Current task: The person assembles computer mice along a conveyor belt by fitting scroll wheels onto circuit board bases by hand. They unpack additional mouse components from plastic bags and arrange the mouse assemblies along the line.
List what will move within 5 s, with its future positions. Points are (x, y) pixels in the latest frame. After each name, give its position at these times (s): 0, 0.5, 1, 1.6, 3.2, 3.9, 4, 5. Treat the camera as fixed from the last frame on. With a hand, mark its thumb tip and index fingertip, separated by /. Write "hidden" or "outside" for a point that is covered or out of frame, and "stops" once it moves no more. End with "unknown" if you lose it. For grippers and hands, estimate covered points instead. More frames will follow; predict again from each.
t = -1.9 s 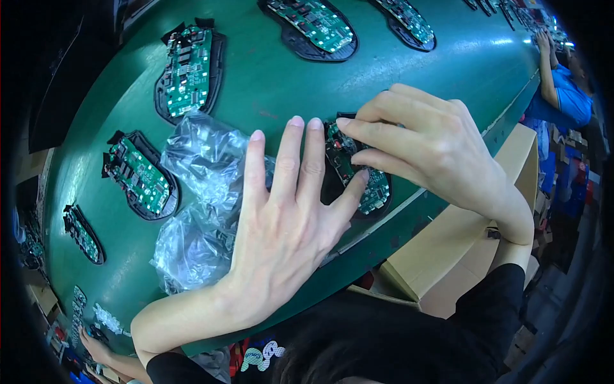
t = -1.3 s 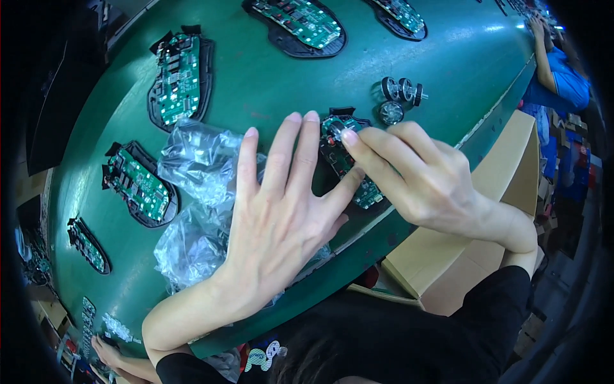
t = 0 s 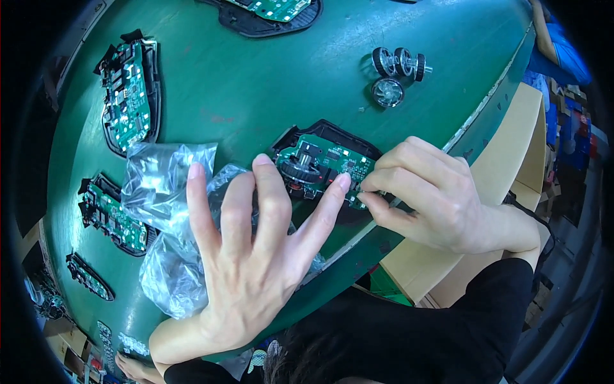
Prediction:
black mouse base with green circuit board: (326, 168) (339, 212) (377, 248) outside outside outside outside hidden
black mouse base with green circuit board: outside outside outside outside (271, 252) (283, 247) (282, 247) (271, 272)
large clear plastic bag of parts: (180, 269) (180, 269) (199, 279) (136, 289) (138, 271) stops
black and clear scroll wheel: (420, 67) (420, 67) (420, 67) (420, 67) hidden (404, 129) (386, 165) (245, 242)
left hand: (287, 230)/(335, 183) (306, 224)/(337, 175) (300, 264)/(311, 217) (192, 313)/(176, 287) (273, 286)/(298, 270) (268, 289)/(288, 259) (269, 290)/(288, 259) (278, 289)/(285, 252)
right hand: (368, 195)/(371, 183) (379, 207)/(375, 190) (357, 219)/(355, 156) outside (323, 144)/(310, 87) (385, 153)/(372, 95) (373, 183)/(354, 124) (301, 236)/(232, 214)

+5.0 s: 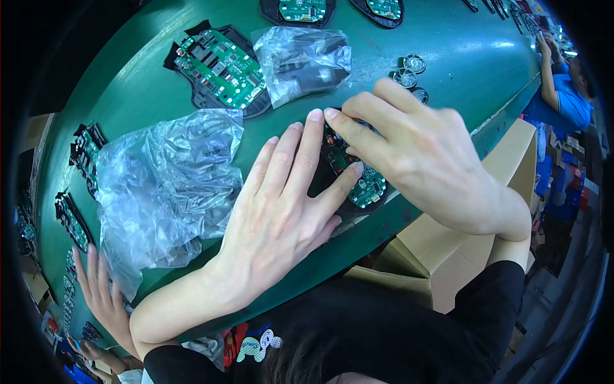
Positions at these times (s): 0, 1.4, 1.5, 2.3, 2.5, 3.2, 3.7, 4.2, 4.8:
black mouse base with green circuit board: (353, 165) (347, 170) (342, 173) (331, 164) (329, 165) (338, 166) (359, 179) (489, 78) outside
small clear plastic bag of dark parts: (302, 63) (302, 63) (302, 63) (302, 63) (302, 63) (302, 63) (302, 63) (310, 62) (164, 217)
black and clear scroll wheel: (342, 132) (314, 160) (314, 168) (309, 167) (310, 168) (314, 165) (411, 99) (482, 58) hidden
left hand: (318, 219)/(349, 170) (302, 213)/(342, 172) (291, 213)/(339, 177) (289, 214)/(333, 177) (289, 213)/(335, 177) (289, 212)/(342, 176) (300, 198)/(366, 132) (278, 100)/(323, 39) (156, 252)/(163, 218)
right hand: (374, 150)/(335, 111) (399, 164)/(389, 143) (382, 188)/(385, 175) (363, 192)/(370, 182) (364, 191)/(371, 183) (379, 202)/(377, 186) (378, 220)/(384, 172) (462, 107)/(490, 70) (437, 20)/outside

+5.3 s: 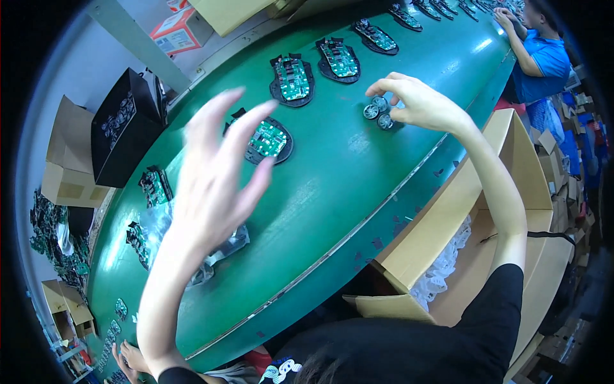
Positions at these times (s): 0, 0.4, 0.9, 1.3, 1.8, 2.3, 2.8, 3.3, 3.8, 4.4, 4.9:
black mouse base with green circuit board: (338, 60) (337, 58) (330, 157) (300, 218) (304, 211) (303, 210) stops
black and clear scroll wheel: (380, 103) (374, 102) (389, 75) (313, 166) (293, 184) (293, 186) (293, 186) (284, 192) (278, 196) (282, 193) (280, 191)
white mouse shell: hidden hidden hidden hidden hidden hidden (413, 130) (429, 151) (438, 164) (465, 80) (424, 71)
left hand: (256, 161)/(266, 106) (349, 82)/(337, 38) (335, 191)/(335, 122) (312, 252)/(290, 189) (301, 253)/(309, 212) (299, 251)/(306, 216) (298, 248)/(302, 211) (293, 244)/(303, 204) (288, 243)/(298, 206) (293, 239)/(300, 203) (294, 236)/(300, 202)
right hand: (390, 109)/(369, 96) (378, 105)/(369, 93) (391, 82)/(387, 69) (316, 178)/(309, 155) (291, 196)/(287, 178) (307, 197)/(286, 176) (314, 203)/(285, 179) (385, 137)/(368, 114) (433, 197)/(435, 150) (449, 98)/(463, 91) (429, 125)/(447, 84)

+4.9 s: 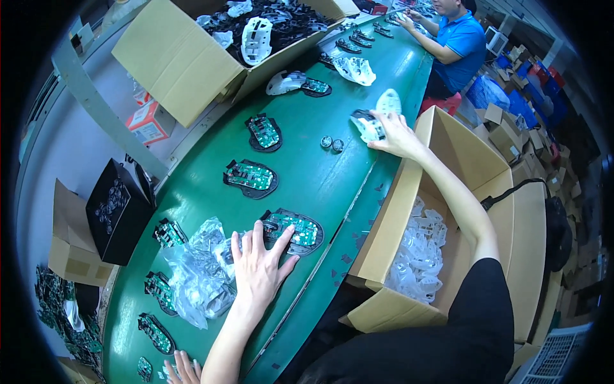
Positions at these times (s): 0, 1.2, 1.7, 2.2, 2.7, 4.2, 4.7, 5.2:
black mouse base with green circuit board: (292, 232) (286, 242) (271, 258) (271, 258) (274, 261) (276, 258) stops
black and clear scroll wheel: (272, 227) (263, 237) (251, 249) (251, 250) (254, 256) (264, 260) stops
white mouse shell with black trim: (367, 127) (342, 129) stops
left hand: (292, 258)/(289, 227) (277, 268)/(277, 239) (245, 271)/(264, 252) (250, 281)/(264, 257) (252, 288)/(269, 260) (258, 284)/(278, 262) (261, 282)/(277, 263) (262, 281)/(277, 261)
right hand: (370, 146)/(373, 109) (353, 233)/(340, 230) outside (422, 383)/outside (316, 242)/(299, 241) (312, 254)/(295, 244) (303, 264)/(294, 257) (300, 264)/(294, 255)

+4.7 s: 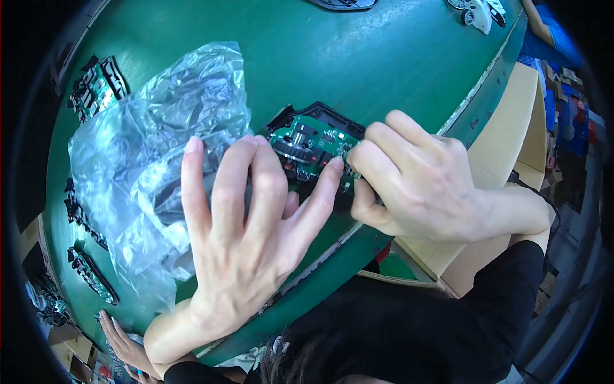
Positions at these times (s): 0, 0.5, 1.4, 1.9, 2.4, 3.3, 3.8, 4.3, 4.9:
black mouse base with green circuit board: (315, 149) (315, 145) (327, 151) (339, 148) (341, 154) (324, 171) (319, 168) (330, 169) (341, 175)
black and clear scroll wheel: (293, 152) (293, 145) (299, 146) (303, 142) (302, 141) (291, 189) (293, 187) (291, 185) hidden
left hand: (275, 197)/(321, 166) (278, 194)/(322, 162) (278, 191)/(331, 156) (282, 196)/(340, 153) (271, 203)/(335, 152) (263, 226)/(314, 189) (259, 223)/(316, 190) (262, 224)/(318, 187) (283, 228)/(331, 180)
right hand: (365, 176)/(362, 166) (359, 174)/(362, 159) (386, 189)/(377, 171) (401, 194)/(387, 173) (388, 198)/(392, 140) (379, 174)/(375, 170) (377, 169)/(378, 172) (385, 187)/(377, 168) (372, 209)/(374, 153)

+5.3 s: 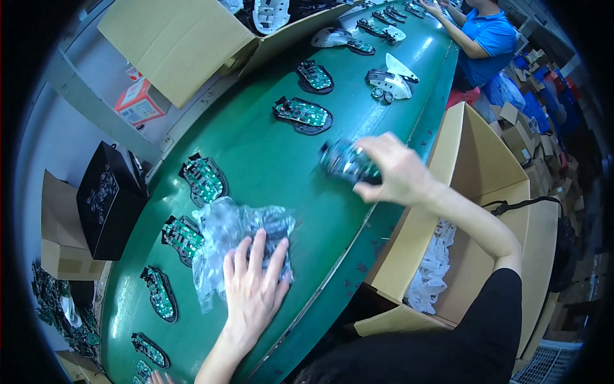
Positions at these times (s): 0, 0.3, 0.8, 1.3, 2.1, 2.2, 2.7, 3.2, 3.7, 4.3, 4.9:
black mouse base with green circuit board: (350, 163) (354, 106) (356, 120) (349, 99) (343, 94) stops
black mouse base with green circuit board: (314, 77) (314, 77) (314, 77) (306, 118) (304, 157) (303, 155) (305, 151) (307, 147) stops
black mouse base with green circuit board: (303, 115) (303, 115) (308, 124) (301, 171) (294, 221) (292, 220) (291, 215) (290, 210) (297, 206) (294, 201) (303, 181)
large clear plastic bag of parts: (240, 252) (230, 274) (250, 282) stops
pair of black and clear scroll wheels: (383, 95) (383, 95) (383, 95) (383, 95) (383, 95) (383, 95) (383, 95) (379, 94) (369, 107) (369, 119) (347, 140)
silver-grey mouse shell: (331, 37) (331, 37) (331, 37) (331, 37) (322, 38) (318, 37) (312, 51) stops
left hand: (279, 280)/(277, 243) (276, 320)/(259, 273) (314, 123)/(312, 89) (317, 151)/(313, 118) (313, 206)/(315, 164) (311, 205)/(314, 163) unknown
right hand: (358, 188)/(357, 148) (353, 125)/(366, 101) (354, 138)/(366, 104) (344, 117)/(358, 85) (318, 45)/(334, 31) (314, 44)/(329, 30) (308, 62)/(315, 54) (371, 96)/(374, 85) (359, 110)/(367, 102) (344, 105)/(341, 107) (319, 134)/(321, 127)

